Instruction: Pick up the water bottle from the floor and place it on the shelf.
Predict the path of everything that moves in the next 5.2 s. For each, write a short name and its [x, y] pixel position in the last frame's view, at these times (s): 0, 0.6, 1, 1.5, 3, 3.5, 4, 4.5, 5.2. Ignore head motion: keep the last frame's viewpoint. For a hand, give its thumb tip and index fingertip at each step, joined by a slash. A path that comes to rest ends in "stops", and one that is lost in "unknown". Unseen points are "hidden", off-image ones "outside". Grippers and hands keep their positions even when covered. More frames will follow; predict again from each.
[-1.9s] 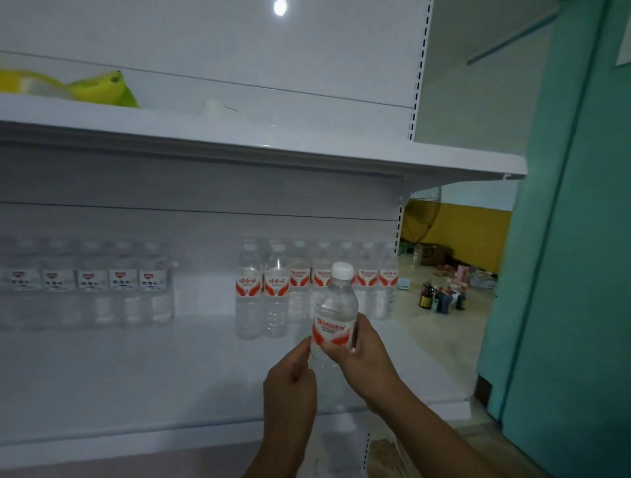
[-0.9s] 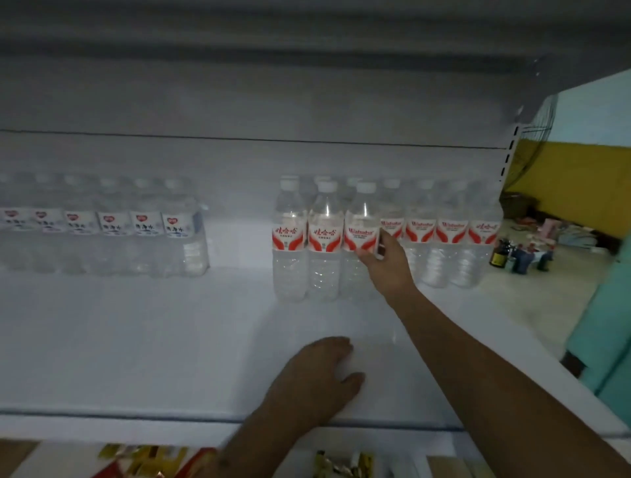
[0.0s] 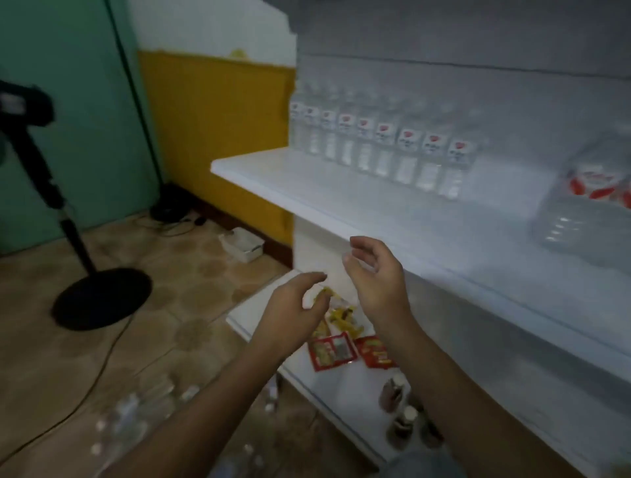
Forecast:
clear water bottle with red label: hidden hidden [144, 452] outside [421, 177] outside outside outside outside
left hand: [329, 291]/[329, 271] [144, 414]/[146, 402] [140, 469]/[146, 470] outside [390, 240]/[406, 175] outside outside outside outside
right hand: [346, 257]/[349, 240] [201, 406]/[209, 398] [156, 454]/[152, 456] [160, 473]/[152, 469] [398, 199]/[421, 168] outside outside outside outside

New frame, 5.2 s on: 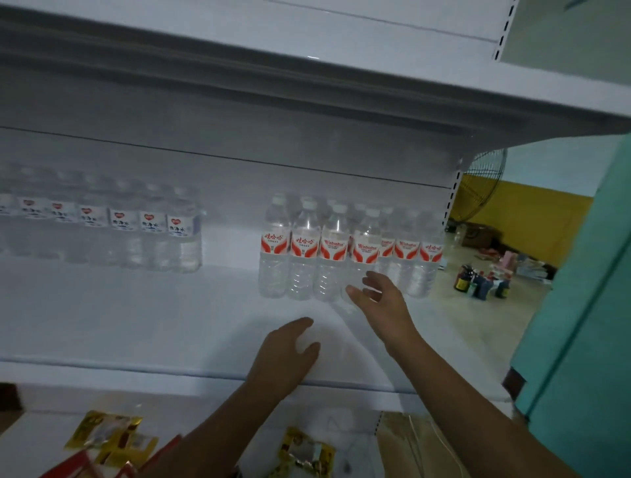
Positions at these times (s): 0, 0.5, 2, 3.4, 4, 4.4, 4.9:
clear water bottle with red label: hidden hidden hidden [95, 281] [419, 322] [416, 280] [395, 255]
left hand: [320, 341]/[313, 314] outside unknown
right hand: [347, 287]/[364, 271] outside unknown

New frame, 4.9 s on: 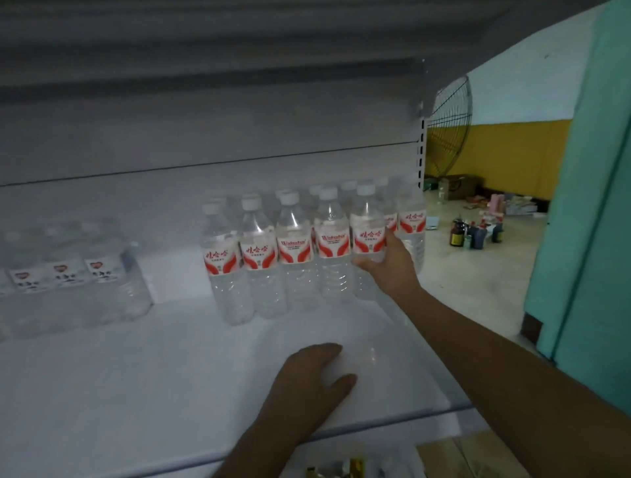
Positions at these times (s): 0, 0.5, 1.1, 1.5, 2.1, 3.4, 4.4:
clear water bottle with red label: hidden hidden hidden hidden hidden outside [426, 264]
left hand: [353, 372]/[340, 336] outside/[171, 440] unknown
right hand: [350, 262]/[369, 233] [246, 402]/[252, 348] unknown

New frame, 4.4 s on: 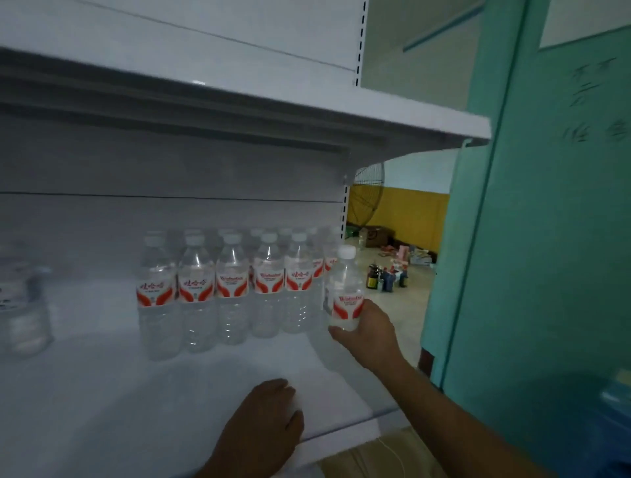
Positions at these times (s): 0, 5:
clear water bottle with red label: [344, 301] [146, 337]
right hand: [327, 333]/[341, 311] outside

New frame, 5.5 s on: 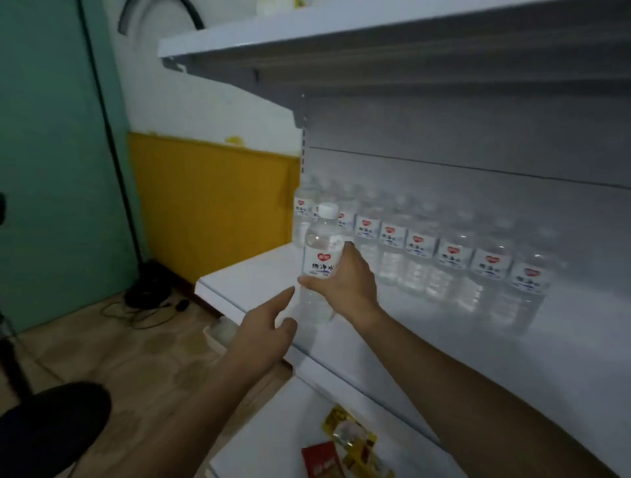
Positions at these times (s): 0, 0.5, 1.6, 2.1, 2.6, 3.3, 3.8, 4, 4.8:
clear water bottle with white and blue label: [322, 262] [292, 217] stops
left hand: [292, 312]/[299, 277] [296, 296]/[289, 287] [235, 324]/[238, 301] outside outside outside outside outside outside/[225, 475]
right hand: [295, 277]/[331, 254] [275, 224]/[309, 213] [247, 260]/[276, 246] outside outside outside outside outside outside/[254, 466]

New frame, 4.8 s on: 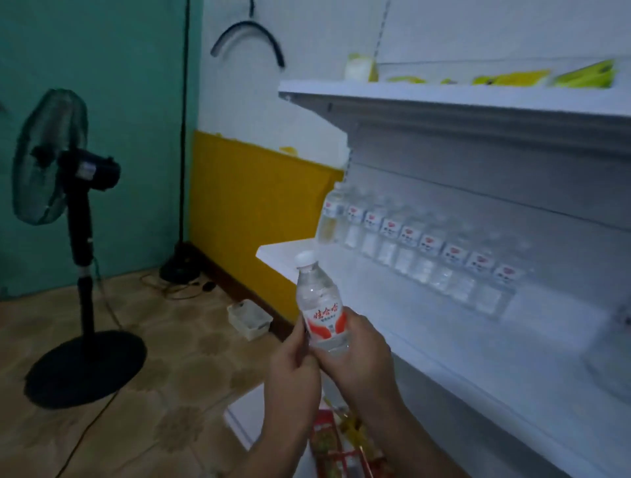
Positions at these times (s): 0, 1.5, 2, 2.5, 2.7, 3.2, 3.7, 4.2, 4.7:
clear water bottle with red label: [324, 315] outside outside outside outside outside outside outside outside
left hand: [312, 344]/[318, 306] outside outside outside outside outside outside outside [523, 400]/[499, 363]
right hand: [302, 342]/[324, 318] outside outside outside outside outside outside outside [589, 390]/[612, 357]

